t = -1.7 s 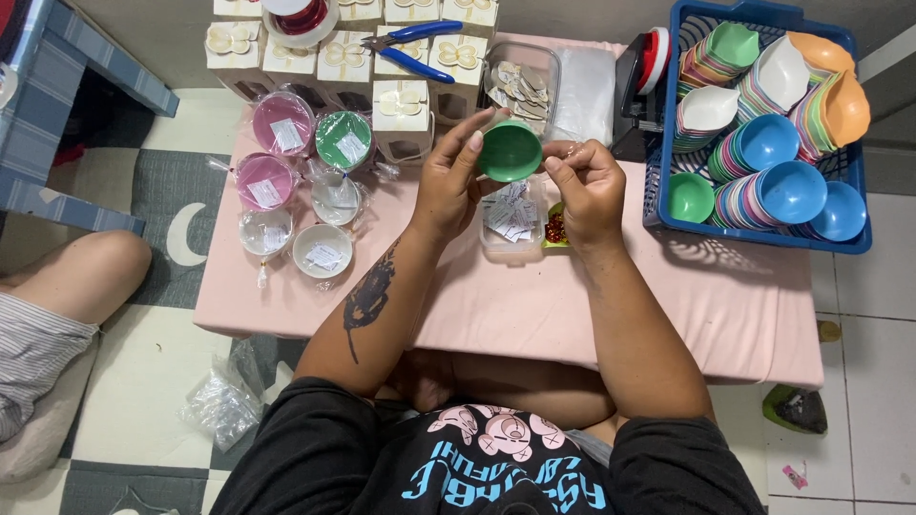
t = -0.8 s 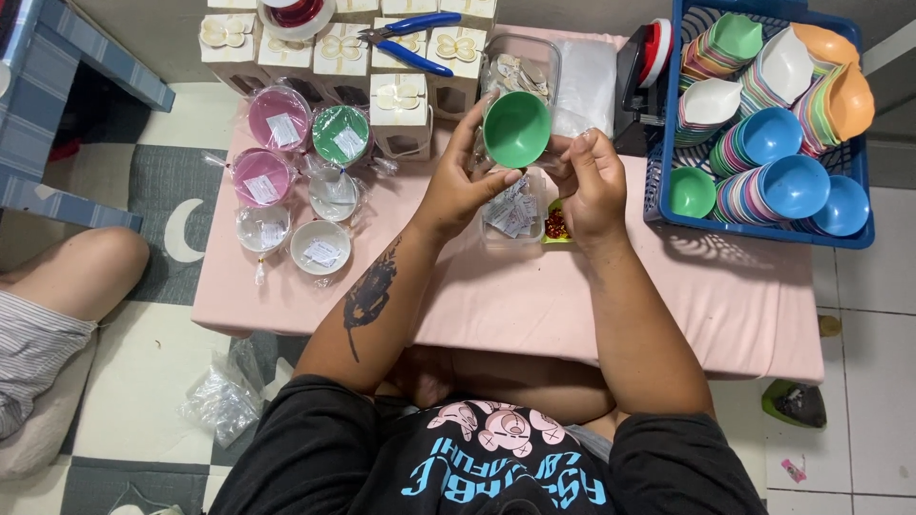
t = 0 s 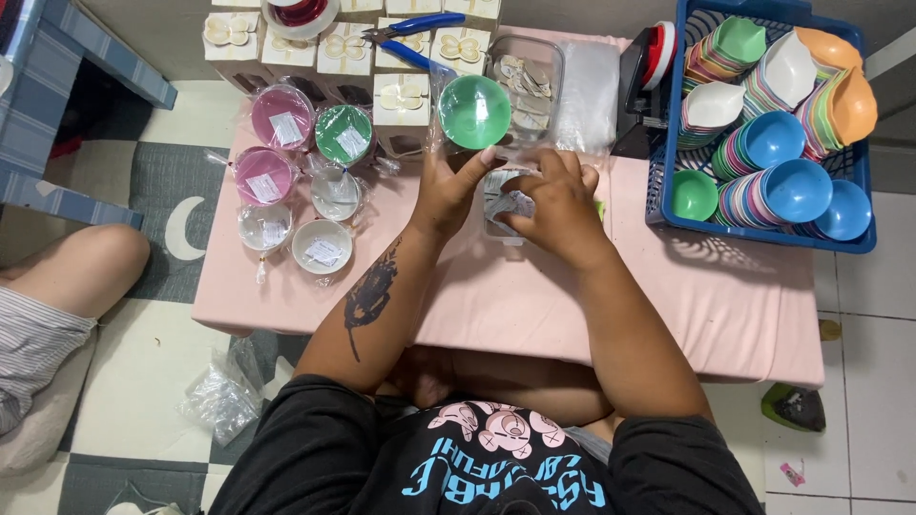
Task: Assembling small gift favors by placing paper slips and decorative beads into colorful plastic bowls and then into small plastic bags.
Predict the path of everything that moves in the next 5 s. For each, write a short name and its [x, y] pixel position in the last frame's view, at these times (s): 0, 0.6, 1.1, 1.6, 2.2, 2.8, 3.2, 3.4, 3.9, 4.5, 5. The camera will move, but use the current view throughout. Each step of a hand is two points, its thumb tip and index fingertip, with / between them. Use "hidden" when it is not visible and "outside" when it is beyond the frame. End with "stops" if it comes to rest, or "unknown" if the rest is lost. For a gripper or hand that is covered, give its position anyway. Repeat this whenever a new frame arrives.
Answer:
small green plastic bowl: [474, 112] [478, 114] [468, 112] [476, 116] [497, 127] [504, 128] [505, 127] [511, 128] [522, 144] [516, 156] [519, 155]
small clear plastic bag: [479, 114] [482, 115] [477, 112] [485, 117] [503, 128] [507, 130] [508, 130] [513, 129] [528, 146] [527, 153] [531, 153]
white printed paper slip: hidden [524, 198] [558, 138] [565, 134] [546, 142] [530, 144] [505, 142] [510, 142] [523, 151] [521, 160] [521, 161]
left hand: [486, 150]/[456, 100] [495, 159]/[471, 106] [485, 153]/[444, 91] [491, 155]/[453, 86] [506, 158]/[474, 91] [507, 155]/[480, 97] [508, 156]/[474, 95] [518, 164]/[489, 101] [509, 159]/[493, 114] stops
right hand: [500, 217]/[506, 193] [514, 208]/[512, 200] [563, 148]/[568, 141] [580, 140]/[589, 126] [560, 149]/[576, 138] [567, 148]/[556, 141] [538, 160]/[545, 143] [553, 151]/[550, 145] [567, 141]/[574, 143] stops

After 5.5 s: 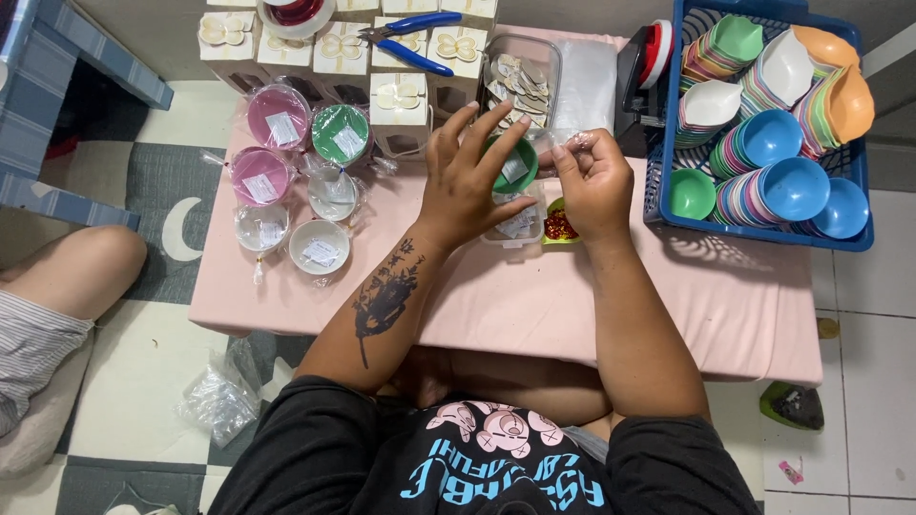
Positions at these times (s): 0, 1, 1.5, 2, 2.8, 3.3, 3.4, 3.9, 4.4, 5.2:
small green plastic bowl: [511, 162] [497, 166] [501, 172] [498, 172] [494, 176] [491, 177] [491, 176] [487, 177] [491, 178] [495, 188]
small clear plastic bag: [528, 154] [522, 158] [534, 163] [522, 169] [517, 175] [504, 179] [503, 180] [509, 175] [507, 176] [510, 185]
left hand: [534, 198]/[527, 123] [518, 183]/[511, 132] [530, 192]/[519, 139] [503, 181]/[519, 145] [505, 192]/[506, 173] [506, 196]/[497, 171] [505, 193]/[502, 172] [498, 184]/[495, 167] [507, 192]/[500, 166] [523, 218]/[502, 176]
right hand: [557, 145]/[563, 147] [588, 132]/[592, 127] [548, 181]/[590, 99] [543, 152]/[542, 153] [546, 158]/[546, 160] [502, 191]/[503, 175] [509, 185]/[503, 180] [543, 163]/[544, 156] [515, 173]/[516, 163] [520, 182]/[521, 177]

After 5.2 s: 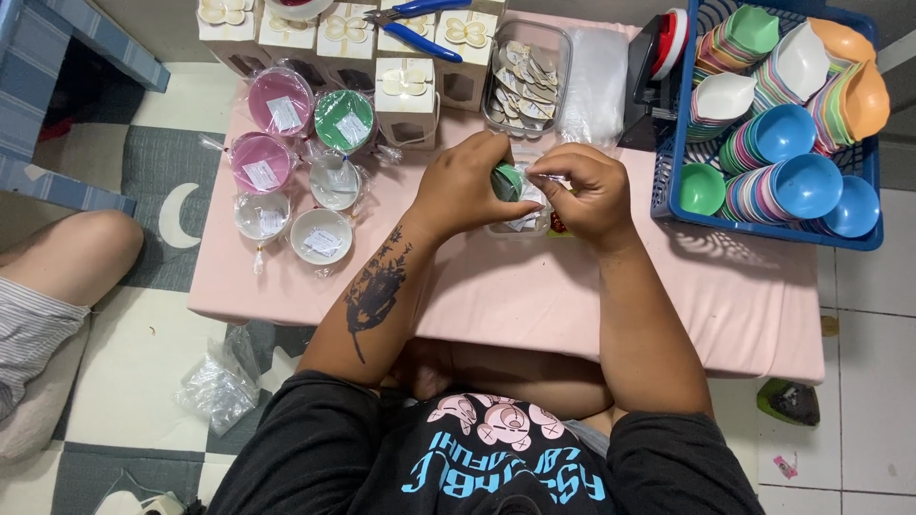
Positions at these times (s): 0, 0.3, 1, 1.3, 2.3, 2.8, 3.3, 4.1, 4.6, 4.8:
small green plastic bowl: [501, 179] [500, 178] [497, 166] [498, 168] [505, 185] [510, 173] [503, 168] [493, 162] [494, 165] [497, 170]
small clear plastic bag: [517, 176] [517, 175] [520, 158] [518, 161] [517, 182] [522, 175] [520, 174] [519, 166] [508, 172] [511, 174]
left hand: [529, 211]/[508, 167] [530, 206]/[518, 163] [527, 188]/[509, 145] [525, 194]/[512, 141] [522, 209]/[519, 162] [520, 187]/[533, 150] [513, 177]/[518, 162] [505, 173]/[503, 162] [509, 177]/[499, 164] [515, 180]/[507, 165]
right hand: [528, 173]/[529, 169] [535, 171]/[542, 158] [533, 166]/[546, 125] [536, 155]/[536, 153] [522, 163]/[520, 166] [537, 149]/[537, 159] [533, 157]/[529, 161] [520, 180]/[547, 135] [515, 172]/[510, 174] [525, 166]/[521, 174]

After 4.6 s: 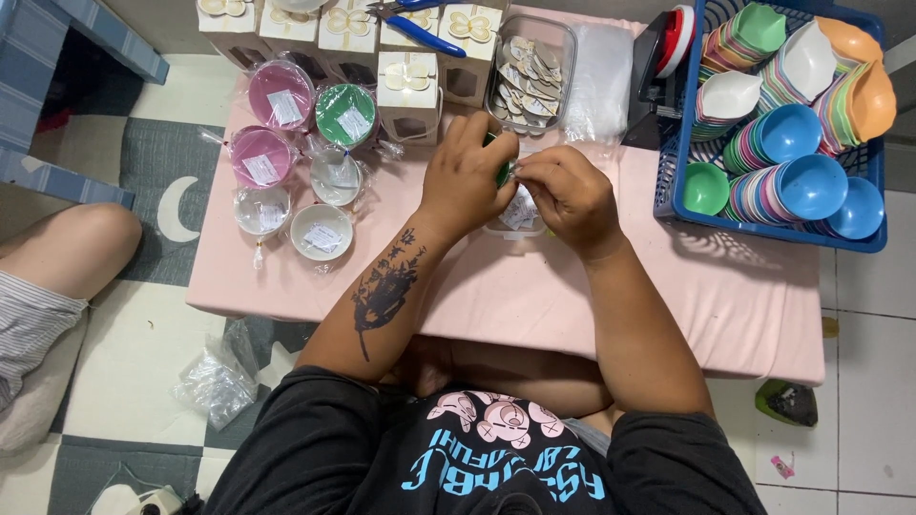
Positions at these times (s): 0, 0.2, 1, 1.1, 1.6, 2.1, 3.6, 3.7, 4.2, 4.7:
small green plastic bowl: [497, 162] [500, 167] [503, 170] [502, 176] [494, 180] [496, 185] [502, 166] [502, 161] [508, 157] [510, 158]
left hand: [512, 174]/[502, 161] [518, 178]/[510, 162] [519, 178]/[518, 169] [517, 180]/[517, 171] [507, 189]/[513, 185] [507, 200]/[515, 194] [520, 178]/[521, 153] [519, 176]/[525, 144] [524, 166]/[529, 120] [531, 173]/[530, 125]
right hand: [518, 170]/[514, 171] [529, 164]/[524, 171] [540, 165]/[533, 161] [543, 167]/[529, 173] [526, 188]/[510, 165] [520, 187]/[512, 188] [528, 162]/[529, 160] [532, 162]/[533, 158] [542, 154]/[545, 145] [544, 158]/[545, 159]

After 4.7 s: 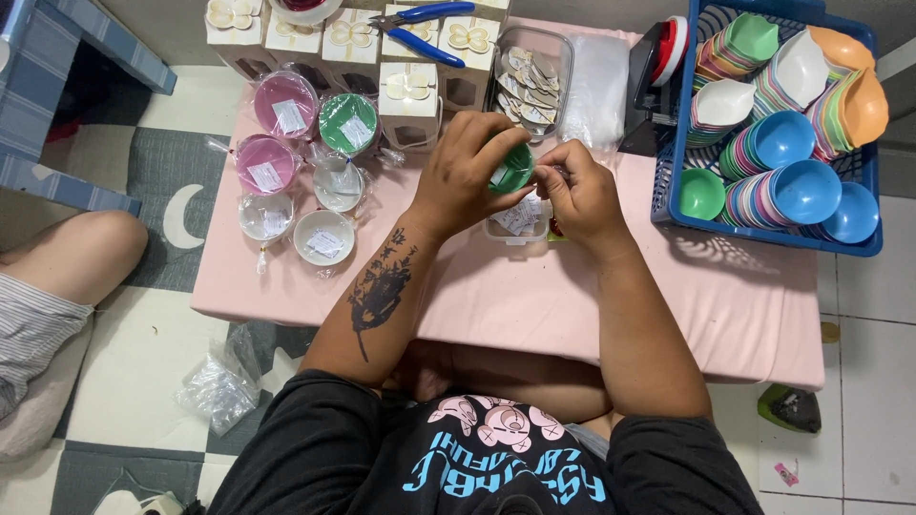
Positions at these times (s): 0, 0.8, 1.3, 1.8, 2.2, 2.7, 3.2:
small green plastic bowl: [508, 164] [527, 148] [513, 150] stops
small clear plastic bag: [517, 167] [533, 149] [517, 155] stops
left hand: [529, 179]/[528, 132] [509, 140]/[486, 83] [492, 123]/[508, 122] [491, 135]/[508, 110] [485, 138]/[505, 105] [486, 137]/[503, 98] [521, 175]/[513, 113]
right hand: [541, 164]/[543, 165] [566, 155]/[567, 154] [541, 171]/[528, 174] [548, 162]/[549, 153] [547, 167]/[545, 164] [553, 157]/[553, 157] [549, 160]/[550, 159]

